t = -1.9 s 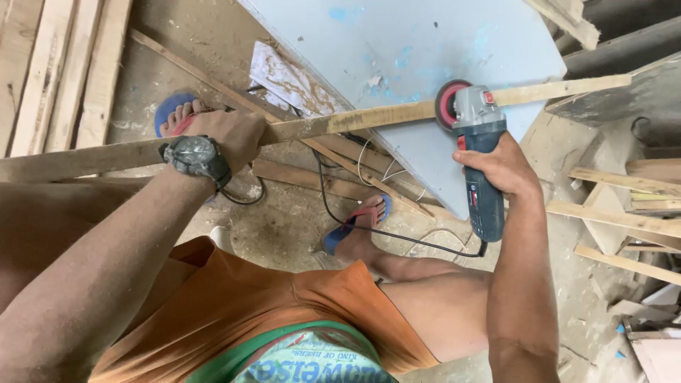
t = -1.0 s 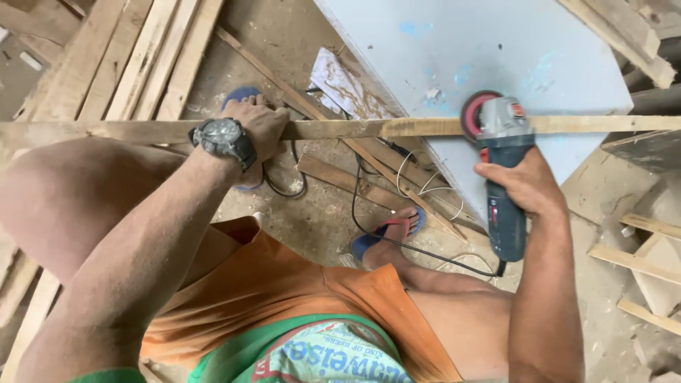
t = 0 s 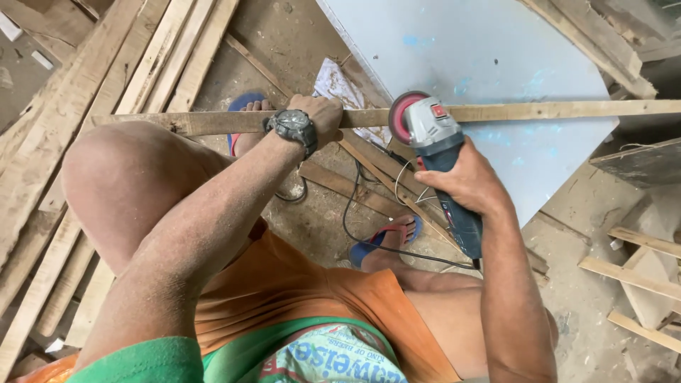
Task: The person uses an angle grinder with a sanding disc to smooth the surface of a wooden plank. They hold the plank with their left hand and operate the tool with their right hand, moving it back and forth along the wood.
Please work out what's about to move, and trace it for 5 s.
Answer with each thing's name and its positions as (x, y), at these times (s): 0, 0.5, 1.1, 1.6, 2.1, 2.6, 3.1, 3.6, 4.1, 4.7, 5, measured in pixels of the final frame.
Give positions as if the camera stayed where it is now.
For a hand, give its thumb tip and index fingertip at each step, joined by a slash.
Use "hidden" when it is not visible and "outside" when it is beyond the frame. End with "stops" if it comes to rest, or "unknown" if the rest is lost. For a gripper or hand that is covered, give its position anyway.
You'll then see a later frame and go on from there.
blue and silver angle grinder: (439, 160) (487, 159) (492, 152) (463, 153) (434, 164) (494, 160) (481, 145) (490, 146) (509, 153) (496, 150) (501, 154)
long narrow wooden plank: (381, 117) (406, 115) (403, 114) (403, 115) (378, 116) (407, 113) (409, 112) (406, 113) (408, 113) (435, 114) (428, 114)
left hand: (345, 136)/(330, 120) (350, 132)/(339, 122) (348, 130)/(338, 116) (349, 130)/(339, 115) (341, 123)/(335, 116) (337, 113)/(335, 113) (332, 115)/(332, 113) (333, 117)/(332, 114) (326, 126)/(325, 115) (196, 149)/(182, 112) (193, 150)/(190, 124)
right hand: (406, 173)/(437, 143) (457, 168)/(477, 156) (462, 158)/(484, 150) (429, 166)/(453, 146) (407, 179)/(441, 151) (464, 168)/(485, 159) (452, 159)/(468, 143) (458, 154)/(475, 141) (481, 161)/(499, 152) (469, 155)/(478, 150) (475, 160)/(481, 156)

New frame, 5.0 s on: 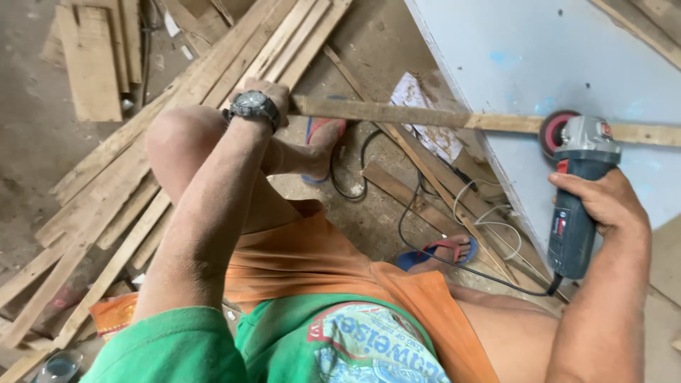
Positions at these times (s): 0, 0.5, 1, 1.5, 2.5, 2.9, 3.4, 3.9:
blue and silver angle grinder: (581, 173) (535, 160) (526, 163) (495, 170) (446, 169) (490, 174) (427, 168) (479, 179)
long narrow wooden plank: (505, 123) (563, 123) (565, 120) (560, 123) (529, 123) stops
left hand: (287, 128)/(288, 108) (341, 133)/(345, 120) (339, 144)/(343, 122) (361, 146)/(360, 134) (352, 142)/(353, 141) (355, 140)/(356, 143) (353, 137)/(354, 144) (350, 141)/(353, 148)
right hand: (551, 176)/(558, 174) (503, 165)/(526, 147) (491, 178)/(515, 157) (456, 184)/(496, 158) (411, 180)/(448, 150) (457, 187)/(481, 161) (393, 180)/(428, 146) (448, 193)/(463, 165)

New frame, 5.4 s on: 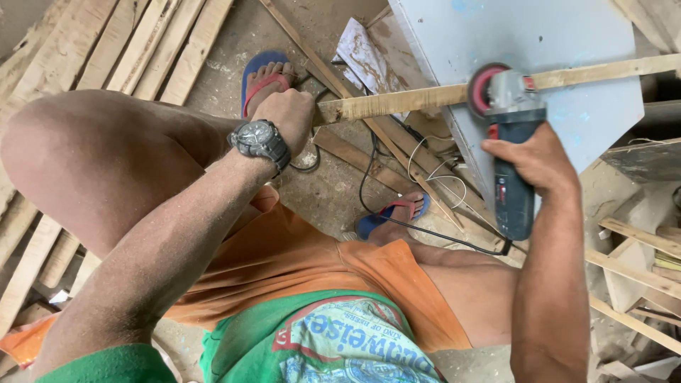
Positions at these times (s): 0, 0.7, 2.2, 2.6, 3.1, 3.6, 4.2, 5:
blue and silver angle grinder: (514, 135) (489, 145) (508, 151) (422, 163) (463, 162) (497, 144) (491, 144) (488, 141)
long narrow wooden plank: (541, 81) (522, 82) (539, 86) (523, 90) (521, 90) (531, 84) (533, 88) (520, 88)
left hand: (301, 116)/(301, 123) (324, 117)/(303, 88) (300, 123)/(298, 110) (297, 113)/(295, 99) (314, 114)/(312, 121) (306, 100)/(295, 72) (301, 111)/(304, 88) (309, 112)/(307, 115)
right hand: (485, 144)/(496, 130) (458, 160)/(478, 121) (474, 162)/(492, 147) (391, 177)/(423, 145) (432, 179)/(456, 139) (468, 155)/(478, 135) (458, 157)/(481, 115) (454, 152)/(471, 137)

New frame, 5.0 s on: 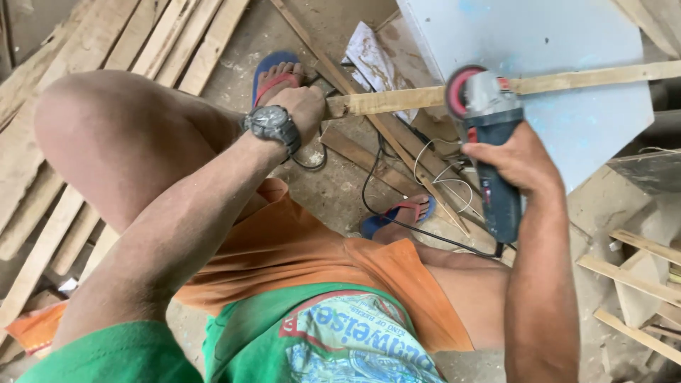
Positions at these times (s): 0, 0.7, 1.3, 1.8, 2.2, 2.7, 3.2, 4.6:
blue and silver angle grinder: (494, 137) (495, 141) (564, 133) (532, 139) (567, 162) (627, 205) (653, 239) (630, 229)
long narrow wooden plank: (527, 85) (533, 84) (523, 87) (559, 81) (559, 85) (555, 36) (581, 117) (515, 120)
left hand: (319, 107)/(316, 109) (322, 99)/(317, 82) (318, 112)/(314, 106) (316, 123)/(308, 106) (343, 131)/(324, 99) (420, 94)/(409, 61) (425, 149)/(401, 119) (608, 57)/(605, 19)
right hand: (460, 147)/(478, 133) (464, 154)/(475, 132) (536, 132)/(545, 130) (505, 139)/(523, 135) (542, 157)/(556, 158) (617, 195)/(612, 195) (661, 223)/(645, 223) (645, 223)/(621, 217)

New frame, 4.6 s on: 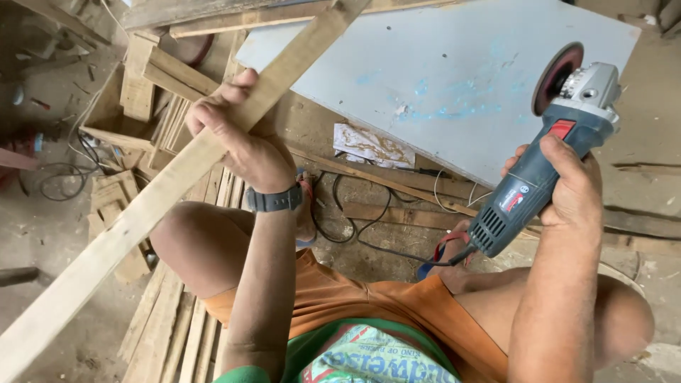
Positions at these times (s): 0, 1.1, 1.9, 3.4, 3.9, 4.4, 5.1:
blue and silver angle grinder: (549, 152) (530, 142) (480, 131) (491, 139) (504, 134) (500, 126) (525, 115)
long narrow wooden plank: (202, 154) (278, 156) (298, 168) (299, 185) stops
left hand: (205, 118)/(217, 104) (317, 97)/(336, 100) (308, 176)/(303, 156) (322, 186)/(327, 165) (322, 188)/(327, 164) (320, 188)/(327, 161) (324, 184)/(327, 163)
right hand: (544, 141)/(541, 147) (525, 135)/(517, 140) (460, 133)/(471, 131) (466, 153)/(486, 141) (479, 143)/(500, 133) (472, 135)/(496, 126) (496, 124)/(510, 121)

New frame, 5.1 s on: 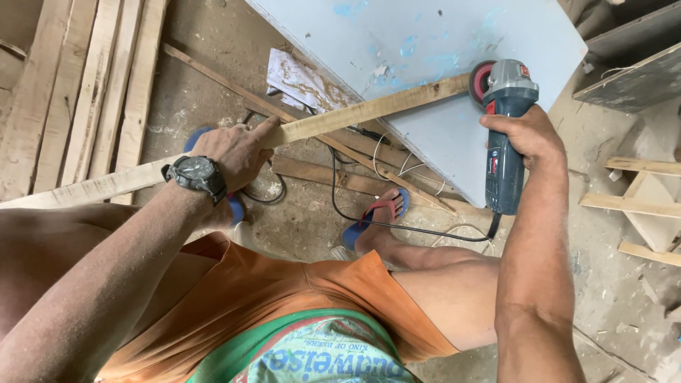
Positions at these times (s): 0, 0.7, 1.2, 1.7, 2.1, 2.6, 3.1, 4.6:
blue and silver angle grinder: (508, 119) (513, 116) (500, 141) (492, 144) (486, 144) (474, 140) (469, 139) (478, 156)
long narrow wooden plank: (239, 148) (246, 151) (247, 148) (248, 148) (243, 148) (241, 149) (242, 148) (235, 161)
left hand: (273, 149)/(276, 117) (272, 153)/(279, 127) (273, 156)/(281, 122) (274, 156)/(282, 123) (274, 155)/(279, 125) (273, 156)/(279, 123) (273, 155)/(282, 117) (244, 180)/(227, 164)
right hand: (480, 120)/(489, 118) (487, 117)/(497, 118) (477, 145)/(495, 139) (465, 147)/(484, 140) (460, 150)/(478, 142) (448, 144)/(472, 133) (439, 143)/(466, 132) (452, 163)/(468, 140)

